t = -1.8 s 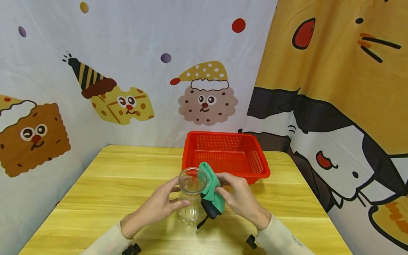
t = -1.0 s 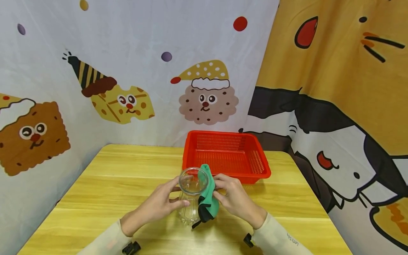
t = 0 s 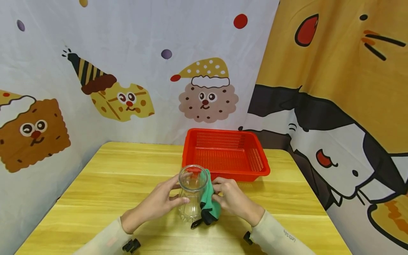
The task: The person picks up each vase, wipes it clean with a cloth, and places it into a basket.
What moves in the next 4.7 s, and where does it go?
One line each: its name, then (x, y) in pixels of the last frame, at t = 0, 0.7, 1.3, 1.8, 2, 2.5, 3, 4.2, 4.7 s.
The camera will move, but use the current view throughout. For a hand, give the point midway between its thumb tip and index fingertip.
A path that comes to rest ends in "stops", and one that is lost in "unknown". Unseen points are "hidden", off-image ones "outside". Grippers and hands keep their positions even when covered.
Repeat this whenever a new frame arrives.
green and black cloth: (210, 200) (212, 208) (212, 208) (212, 208) (212, 208) (212, 207) (212, 205) (209, 198) (209, 195)
right hand: (210, 196) (212, 207) (214, 206) (214, 205) (213, 205) (213, 205) (210, 201) (209, 192) (211, 188)

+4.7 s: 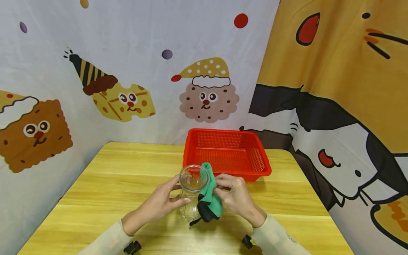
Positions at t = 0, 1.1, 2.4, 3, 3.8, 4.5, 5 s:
green and black cloth: (210, 195) (207, 195) (209, 204) (212, 210) stops
right hand: (211, 188) (209, 191) (213, 202) (211, 207) (213, 208) (215, 207) (211, 206)

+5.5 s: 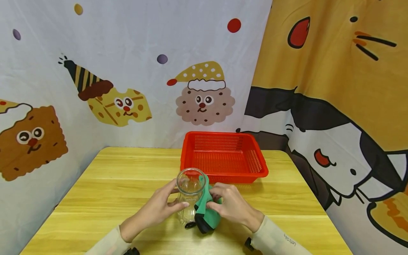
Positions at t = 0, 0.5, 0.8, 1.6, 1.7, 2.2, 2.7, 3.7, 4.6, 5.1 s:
green and black cloth: (207, 208) (206, 203) (205, 201) (206, 202) (206, 202) (205, 203) (206, 204) (210, 212) (212, 215) (212, 215)
right hand: (206, 203) (205, 197) (205, 195) (206, 196) (206, 197) (206, 198) (209, 202) (211, 208) (212, 211) (213, 211)

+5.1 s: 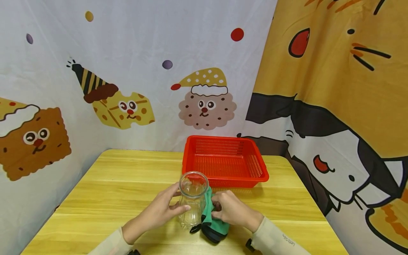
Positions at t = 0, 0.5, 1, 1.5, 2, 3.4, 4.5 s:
green and black cloth: (212, 217) (212, 216) (211, 214) (210, 211) (208, 207) (213, 201) (216, 200)
right hand: (213, 214) (210, 211) (209, 207) (208, 205) (206, 200) (216, 195) (220, 195)

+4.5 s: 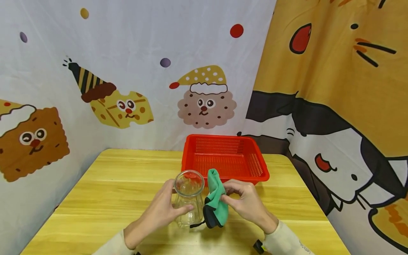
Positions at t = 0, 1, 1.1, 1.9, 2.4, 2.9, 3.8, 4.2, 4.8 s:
green and black cloth: (215, 200) (205, 200) (205, 200) (205, 202) (205, 204) (207, 207) (210, 214) stops
right hand: (219, 195) (208, 194) (208, 195) (207, 199) (209, 204) (210, 207) (211, 212) stops

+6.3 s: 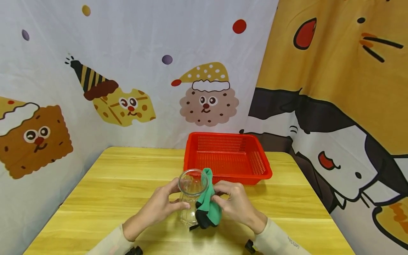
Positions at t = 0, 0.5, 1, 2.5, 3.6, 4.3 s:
green and black cloth: (208, 200) (208, 199) (207, 200) (210, 209) (211, 213) (212, 213)
right hand: (210, 197) (211, 196) (210, 197) (213, 208) stops

